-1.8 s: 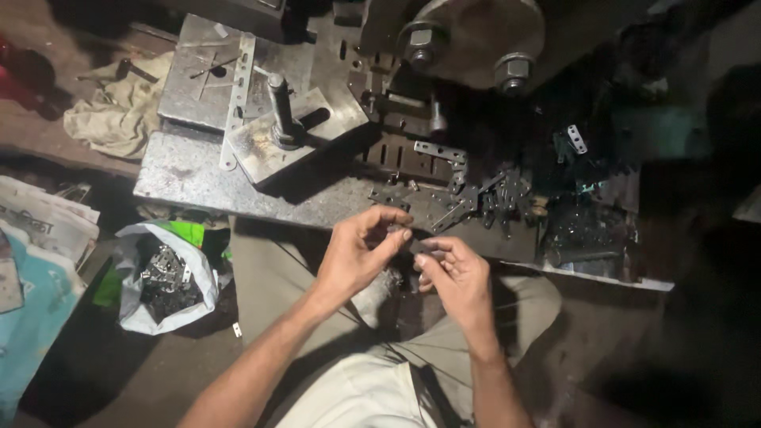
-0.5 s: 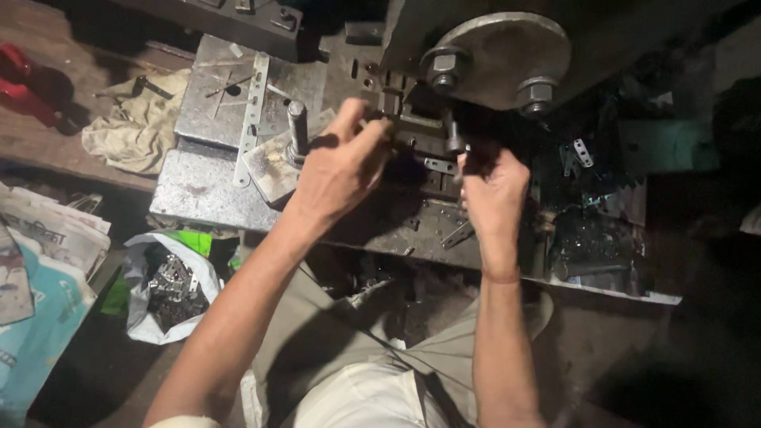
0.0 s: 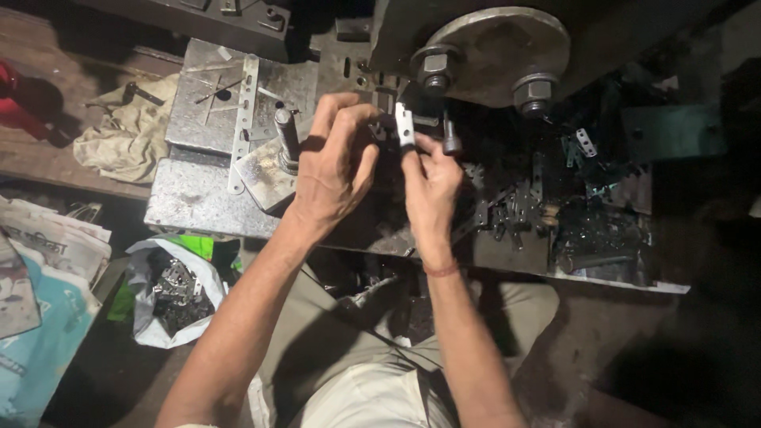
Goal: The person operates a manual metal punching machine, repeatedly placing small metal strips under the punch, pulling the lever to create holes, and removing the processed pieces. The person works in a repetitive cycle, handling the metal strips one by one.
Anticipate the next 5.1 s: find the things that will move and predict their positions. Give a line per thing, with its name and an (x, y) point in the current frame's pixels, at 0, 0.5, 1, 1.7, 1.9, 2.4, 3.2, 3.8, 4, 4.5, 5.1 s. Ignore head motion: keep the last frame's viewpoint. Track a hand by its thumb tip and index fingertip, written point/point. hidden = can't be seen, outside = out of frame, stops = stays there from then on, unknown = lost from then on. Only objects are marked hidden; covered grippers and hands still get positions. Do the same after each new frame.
small perforated metal strip: (404, 125) (396, 162) (425, 218) (418, 118) (419, 119) (430, 125) hidden hidden hidden hidden hidden
small perforated metal strip: (439, 168) (439, 168) (439, 168) (439, 168) (439, 168) (439, 168) (439, 168) (422, 206) (416, 217) (395, 228) (400, 244)
left hand: (369, 143)/(372, 109) (379, 145)/(386, 104) (402, 229)/(410, 190) (391, 163)/(399, 126) (402, 157)/(404, 116) (383, 152)/(401, 108) (375, 168)/(383, 150) (357, 224)/(369, 203) (350, 226)/(365, 206) (343, 234)/(360, 203) (347, 236)/(365, 211)
right hand: (408, 146)/(410, 133) (397, 176)/(388, 169) (443, 228)/(435, 217) (457, 149)/(471, 132) (462, 134)/(466, 130) (456, 147)/(462, 144) (452, 160)/(454, 153) (445, 180)/(450, 176) (430, 217)/(435, 213) (401, 242)/(403, 234) (390, 262)/(393, 254)

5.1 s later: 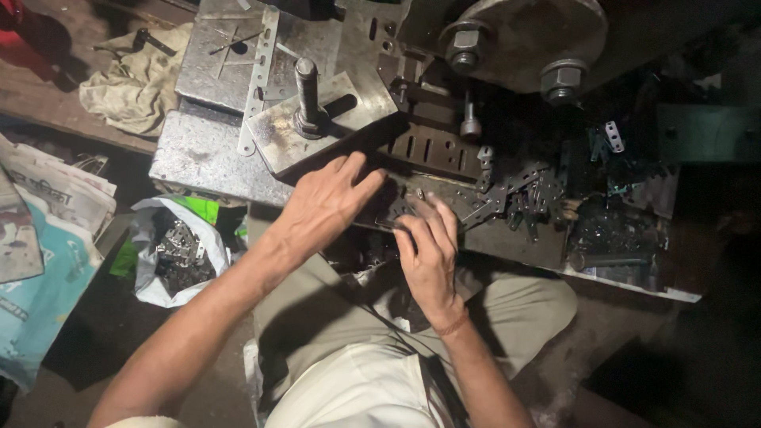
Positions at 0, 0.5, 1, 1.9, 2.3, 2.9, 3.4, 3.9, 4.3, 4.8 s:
small perforated metal strip: (410, 202) (387, 200) (383, 193) (154, 281) hidden hidden hidden hidden hidden hidden
small perforated metal strip: hidden hidden hidden hidden hidden (479, 211) (472, 217) (476, 215) (457, 250) (520, 268)
left hand: (355, 197)/(376, 172) (348, 204)/(353, 189) (353, 190)/(362, 170) (159, 282)/(146, 270) (166, 279)/(152, 266) (299, 289)/(309, 277) (448, 233)/(446, 208) (461, 212)/(452, 193) (460, 250)/(457, 227) (416, 222)/(431, 200)
right hand: (397, 229)/(401, 220) (395, 224)/(396, 210) (390, 222)/(387, 211) (213, 269)/(190, 264) (230, 262)/(211, 245) (482, 253)/(496, 243) (491, 215)/(497, 217) (517, 224)/(525, 222) (451, 271)/(464, 256) (507, 273)/(519, 262)

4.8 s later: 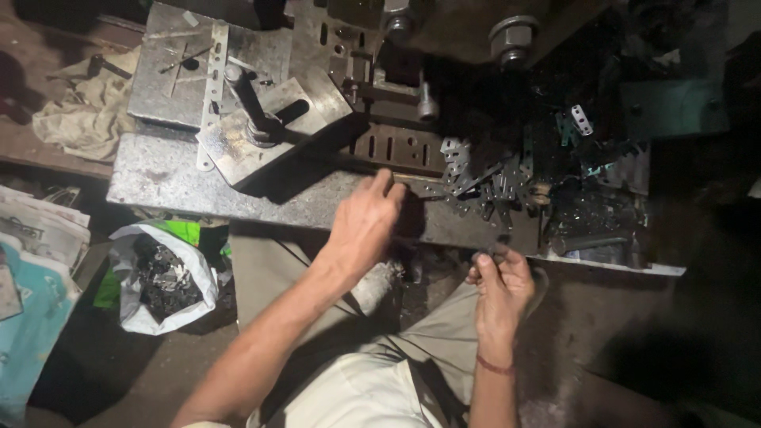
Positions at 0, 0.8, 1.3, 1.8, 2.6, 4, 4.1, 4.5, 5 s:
small perforated metal strip: (496, 251) (455, 149) (455, 134) (452, 139) (445, 148) (411, 79) (416, 80) hidden hidden
left hand: (385, 213)/(397, 189) (362, 146)/(351, 91) (352, 99)/(373, 46) (363, 103)/(357, 61) (385, 171)/(406, 136) (384, 119)/(394, 64) (385, 121)/(394, 66) (359, 140)/(377, 89) (386, 212)/(399, 182)
right hand: (483, 257)/(494, 245) (457, 142)/(466, 140) (456, 112)/(462, 111) (467, 125)/(469, 120) (470, 156)/(468, 151) (450, 108)/(465, 104) (448, 103)/(454, 92) (473, 158)/(485, 143) (430, 210)/(433, 197)

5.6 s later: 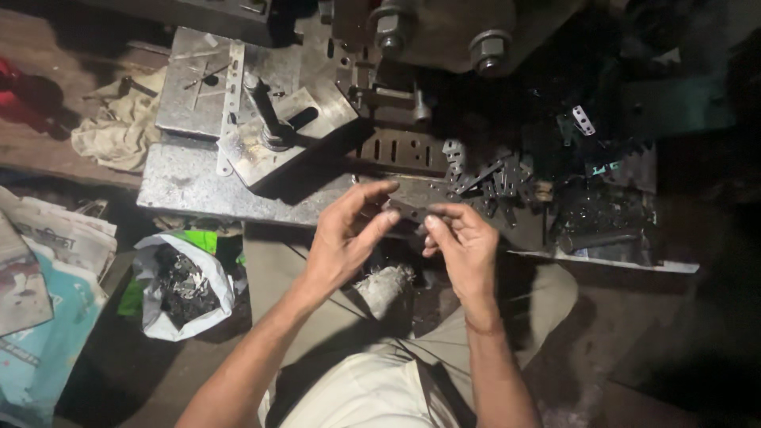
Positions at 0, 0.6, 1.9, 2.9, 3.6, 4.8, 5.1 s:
small perforated metal strip: (410, 213) (432, 229) (407, 92) (426, 148) (422, 96) hidden hidden
left hand: (394, 219)/(391, 189) (361, 206)/(358, 165) (355, 158)/(364, 134) (410, 161)/(401, 124) (372, 116)/(384, 63) (369, 230)/(375, 205) (385, 268)/(397, 242)
right hand: (430, 222)/(429, 209) (434, 227)/(436, 210) (448, 131)/(455, 132) (447, 160)/(450, 147) (476, 98)/(479, 94) (475, 218)/(486, 203) (459, 214)/(468, 202)

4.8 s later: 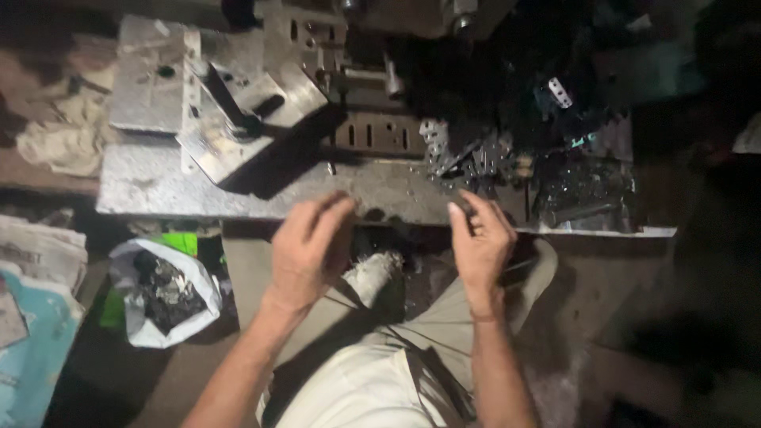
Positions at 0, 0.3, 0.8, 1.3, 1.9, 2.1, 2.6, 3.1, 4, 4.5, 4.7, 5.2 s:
small perforated metal strip: (449, 184) (437, 190) (427, 203) (413, 210) (439, 120) (435, 117) (430, 106) (428, 115) (396, 194) (383, 77) (381, 79) (389, 82)
left hand: (345, 225)/(347, 198) (367, 261)/(376, 234) (393, 200)/(397, 181) (390, 206)/(379, 203) (313, 108)/(340, 50) (320, 97)/(337, 47) (314, 89)/(340, 31) (324, 124)/(324, 99) (373, 200)/(365, 181) (332, 128)/(332, 80) (344, 123)/(354, 79) (340, 119)/(336, 69)
right hand: (454, 203)/(465, 187) (438, 201)/(445, 188) (437, 210)/(444, 202) (427, 230)/(430, 208) (439, 116)/(443, 105) (438, 111)/(440, 113) (425, 92)/(432, 114) (432, 113)/(438, 116) (418, 200)/(423, 182) (430, 102)/(444, 80) (432, 86)/(442, 77) (421, 97)/(424, 97)

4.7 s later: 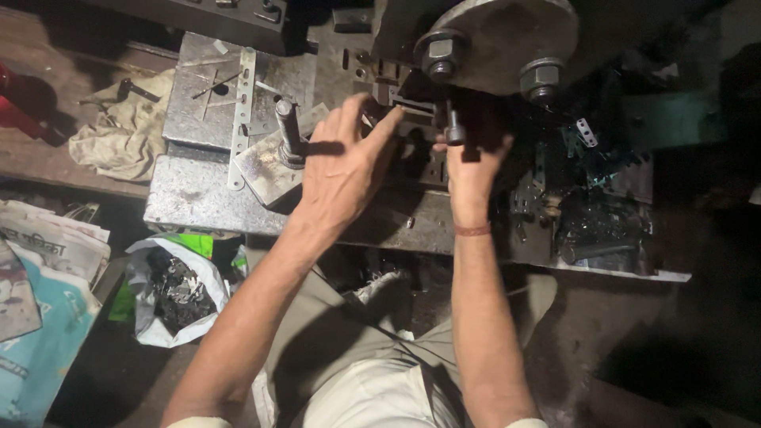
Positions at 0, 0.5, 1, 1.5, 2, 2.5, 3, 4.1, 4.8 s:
small perforated metal strip: hidden hidden (472, 157) (472, 157) (461, 163) (457, 210) (436, 231) (466, 189) (424, 101)
left hand: (380, 143)/(396, 104) (376, 139)/(381, 94) (396, 223)/(404, 201) (404, 236)/(408, 214) (400, 232)/(408, 209) (443, 210)/(441, 192) (423, 222)/(422, 208) (377, 195)/(383, 157) (399, 150)/(408, 114)
right hand: (455, 116)/(464, 109) (450, 126)/(452, 126) (480, 225)/(489, 212) (490, 188)/(482, 168) (470, 163)/(455, 151) (485, 208)/(493, 200) (439, 244)/(442, 229) (480, 191)/(481, 181) (472, 129)/(497, 126)

